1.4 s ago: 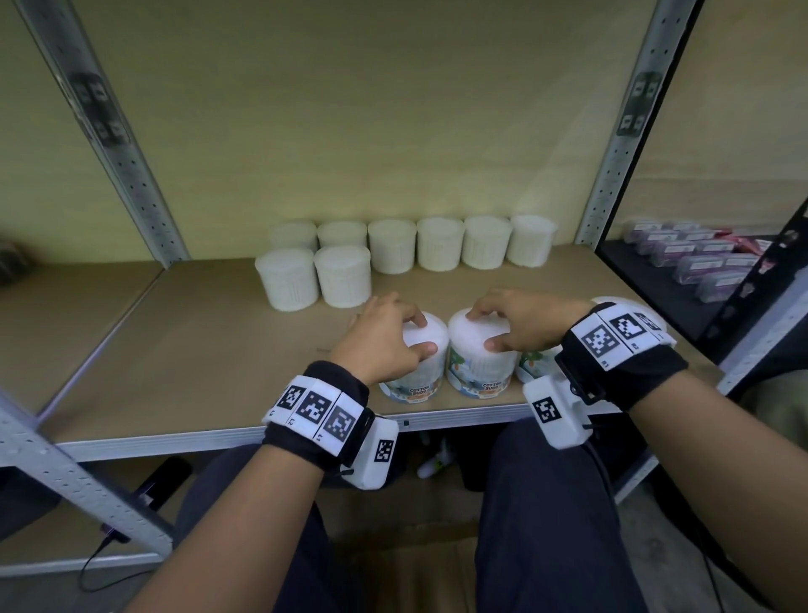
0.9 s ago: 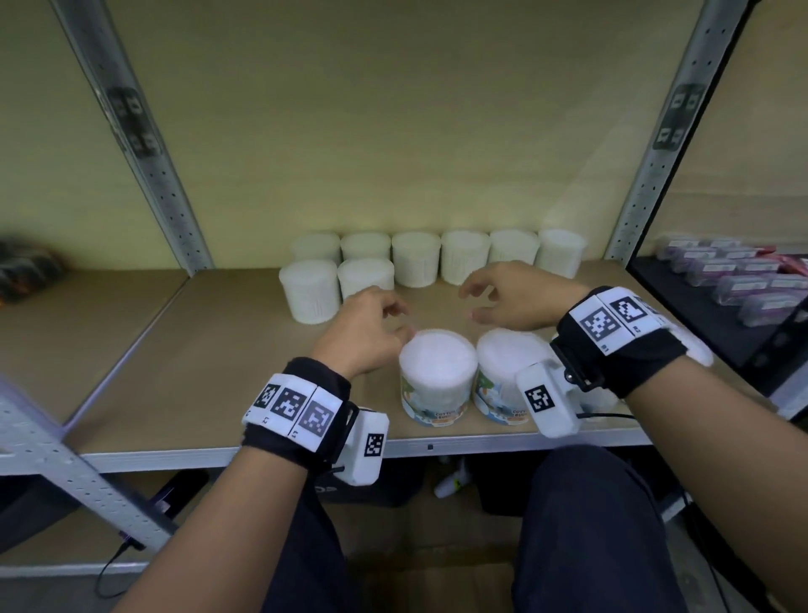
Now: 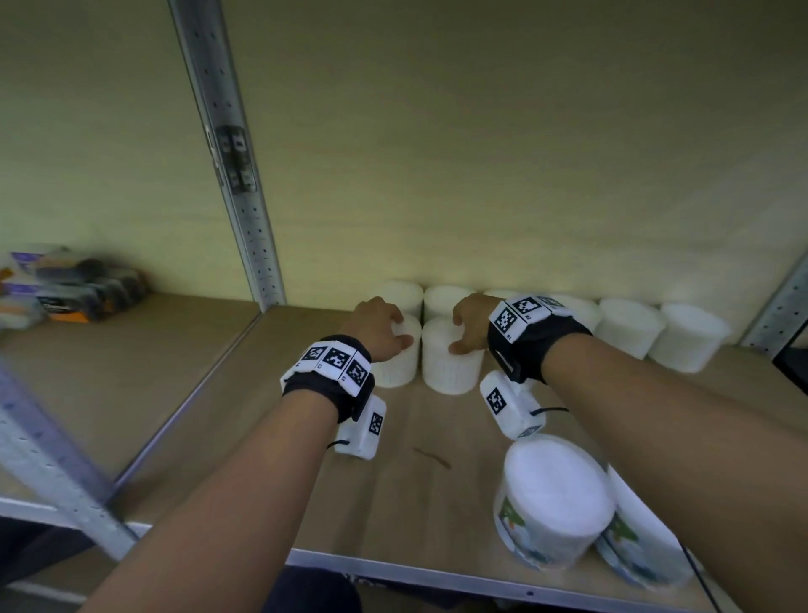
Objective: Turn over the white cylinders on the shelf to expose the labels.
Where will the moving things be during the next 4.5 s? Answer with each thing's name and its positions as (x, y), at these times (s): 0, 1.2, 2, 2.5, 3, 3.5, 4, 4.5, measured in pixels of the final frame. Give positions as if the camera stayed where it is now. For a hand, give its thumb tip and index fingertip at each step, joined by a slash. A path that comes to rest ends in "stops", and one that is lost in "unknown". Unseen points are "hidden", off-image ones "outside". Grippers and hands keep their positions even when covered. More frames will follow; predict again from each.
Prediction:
left hand: (410, 336)/(398, 317) (410, 338)/(399, 320) (410, 339)/(399, 321) (410, 339)/(399, 321) (411, 338)/(400, 320) (376, 342)/(411, 331) (409, 333)/(391, 316) (380, 331)/(412, 319)
right hand: (444, 346)/(463, 320) (435, 337)/(458, 322) (443, 339)/(456, 314) (464, 345)/(443, 316) (439, 347)/(454, 321) (432, 340)/(449, 311) (447, 347)/(450, 318) (435, 345)/(458, 333)

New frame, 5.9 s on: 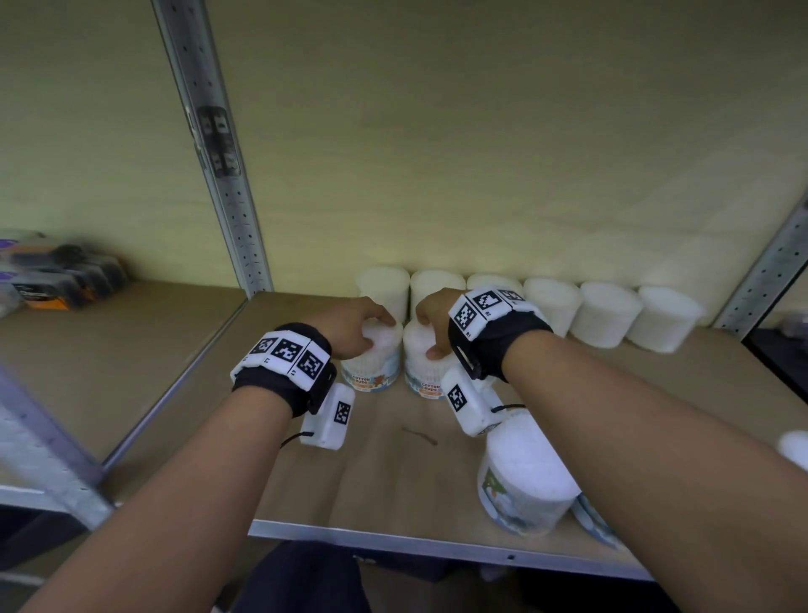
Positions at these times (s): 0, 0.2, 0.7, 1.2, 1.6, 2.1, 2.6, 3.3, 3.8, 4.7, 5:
white cylindrical tub: (371, 359) (362, 379) (342, 436) (344, 474) (348, 476) (369, 488) (369, 488) hidden hidden hidden hidden
white cylindrical tub: (428, 363) (423, 379) (417, 443) (431, 478) (435, 481) (440, 478) (440, 478) hidden hidden hidden hidden
left hand: (370, 339)/(393, 316) (362, 361)/(384, 336) (344, 412)/(369, 382) (351, 453)/(374, 414) (356, 455)/(378, 417) (395, 410)/(409, 377) (572, 302)/(566, 281) (639, 298)/(618, 279) (634, 302)/(608, 284) stops
right hand: (433, 349)/(436, 327) (412, 373)/(431, 348) (410, 435)/(417, 387) (424, 478)/(419, 417) (430, 480)/(420, 415) (447, 428)/(445, 381) (623, 324)/(620, 307) (677, 295)/(685, 288) (663, 305)/(682, 296) (658, 305)/(677, 295) (685, 310)/(660, 294)

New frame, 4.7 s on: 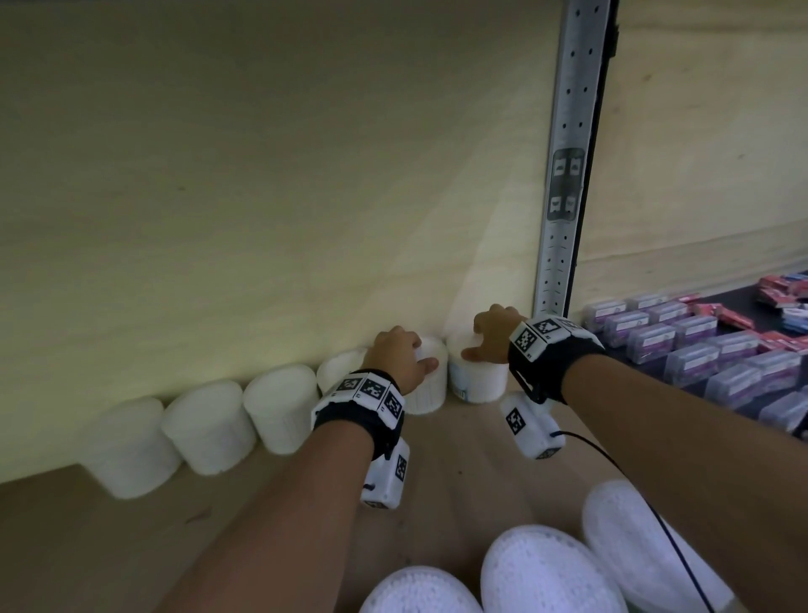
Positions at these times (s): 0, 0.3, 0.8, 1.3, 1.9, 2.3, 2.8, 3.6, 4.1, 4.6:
left hand: (435, 357)/(416, 340) (434, 357)/(416, 341) (434, 357)/(415, 341) (434, 356)/(417, 343) (434, 357)/(417, 342) (434, 357)/(418, 343) (411, 363)/(430, 341) (438, 365)/(423, 345) (401, 367)/(435, 357) (438, 355)/(409, 341)
right hand: (461, 351)/(481, 330) (487, 349)/(465, 334) (461, 349)/(485, 331) (488, 343)/(463, 331) (451, 351)/(479, 332) (481, 346)/(465, 324) stops

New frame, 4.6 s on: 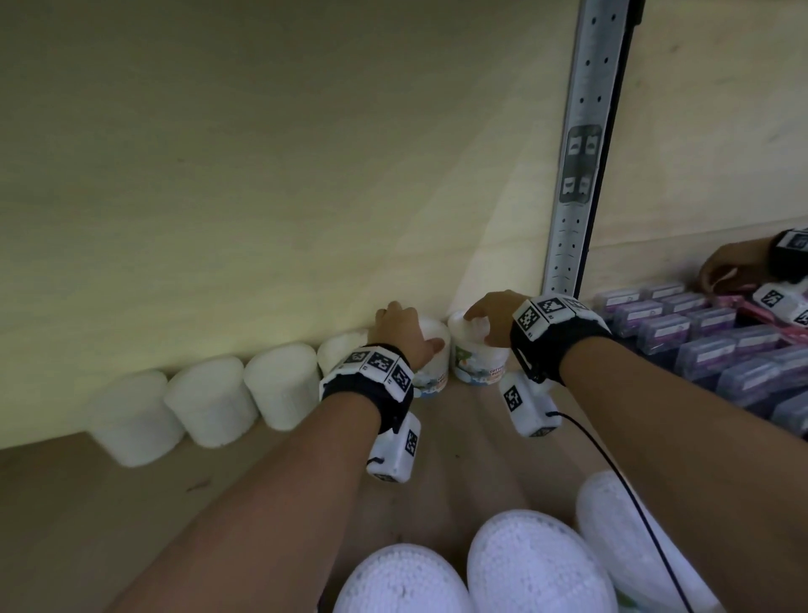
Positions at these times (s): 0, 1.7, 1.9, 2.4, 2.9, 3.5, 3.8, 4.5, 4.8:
white cylindrical tub: (340, 350) (340, 350) (340, 350) (340, 350) (340, 350) (340, 350) (347, 377) stops
white cylindrical tub: (431, 360) (462, 463) (467, 467) (484, 481) (467, 484) stops
white cylindrical tub: (478, 349) (530, 439) (534, 442) (546, 453) (541, 437) hidden hidden hidden hidden
left hand: (440, 338)/(412, 323) (473, 443)/(455, 413) (488, 454)/(466, 416) (504, 492)/(487, 438) (391, 409)/(388, 390) (287, 369)/(278, 346) (290, 375)/(281, 356) stops
right hand: (490, 332)/(469, 310) (542, 435)/(541, 393) unknown

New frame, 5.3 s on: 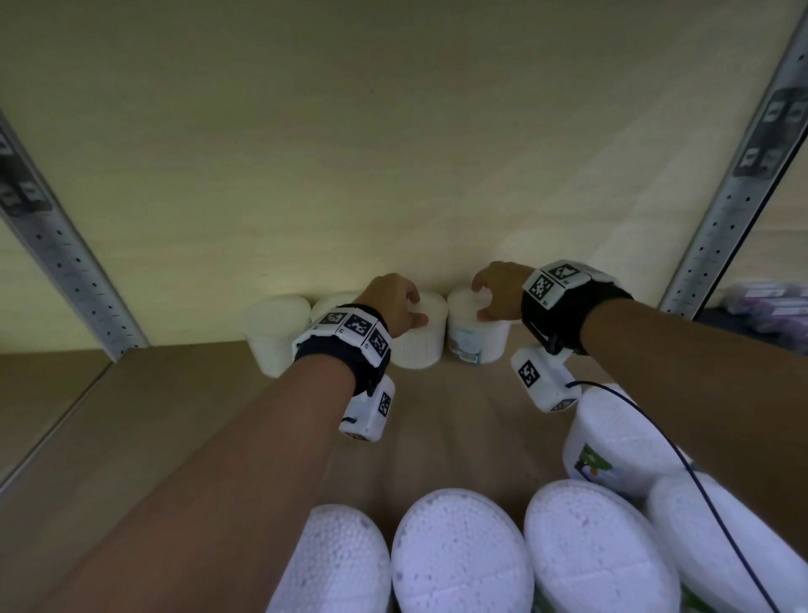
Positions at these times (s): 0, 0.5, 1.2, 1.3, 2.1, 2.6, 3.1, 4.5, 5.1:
white cylindrical tub: (419, 335) (420, 334) (420, 335) (419, 335) (420, 334) (421, 334) (423, 333) (417, 335) (419, 366)
white cylindrical tub: (477, 329) (478, 329) (478, 327) (478, 328) (478, 329) (478, 329) (477, 330) (474, 331) (484, 363)
left hand: (427, 317)/(414, 297) (426, 315)/(413, 296) (426, 316)/(414, 298) (426, 316)/(414, 298) (421, 317)/(418, 297) (408, 310)/(425, 294) (432, 314)/(420, 294) (408, 317)/(428, 297) (423, 350)/(439, 321)
right hand: (477, 311)/(479, 283) (467, 302)/(486, 285) (479, 298)/(473, 281) (468, 301)/(483, 281) (478, 316)/(472, 283) (477, 317)/(471, 284) (478, 318)/(471, 286) (480, 316)/(467, 290) (492, 344)/(498, 324)

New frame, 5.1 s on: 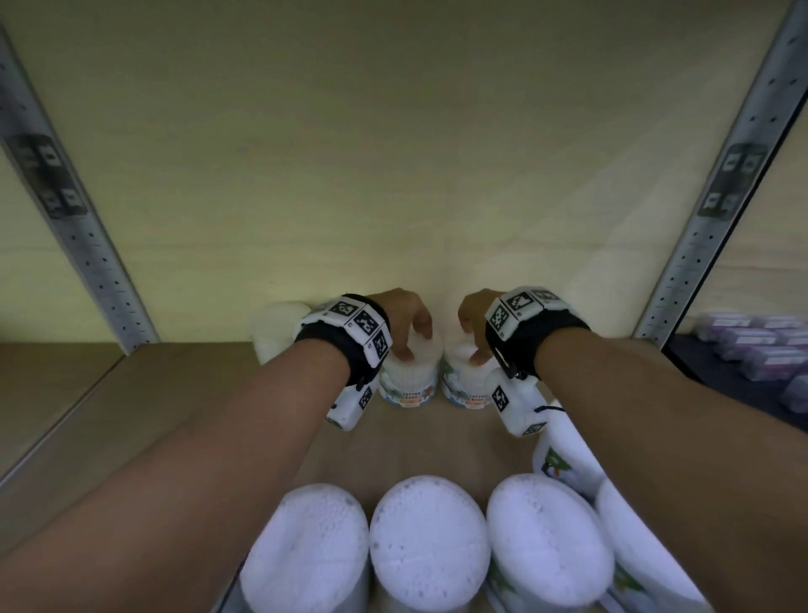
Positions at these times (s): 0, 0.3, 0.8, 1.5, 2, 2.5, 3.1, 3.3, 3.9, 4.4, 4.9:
white cylindrical tub: (333, 319) (333, 319) (333, 319) (333, 319) (333, 319) (331, 341) stops
white cylindrical tub: (408, 372) (411, 409) (415, 446) (405, 448) stops
white cylindrical tub: (468, 373) (475, 403) (489, 441) (494, 450) stops
left hand: (412, 357)/(428, 332) (418, 396)/(432, 363) (417, 453)/(437, 409) (402, 423)/(414, 389) (293, 350)/(302, 324) (287, 328)/(284, 307) stops
right hand: (477, 356)/(483, 338) (471, 397)/(484, 367) (476, 451)/(485, 396) (475, 417)/(480, 393) (392, 339)/(384, 328) (331, 328)/(347, 302) (347, 325)/(340, 301) (351, 313)/(327, 305) (330, 331)/(344, 305) (334, 316)/(336, 296) (336, 331)/(343, 304)

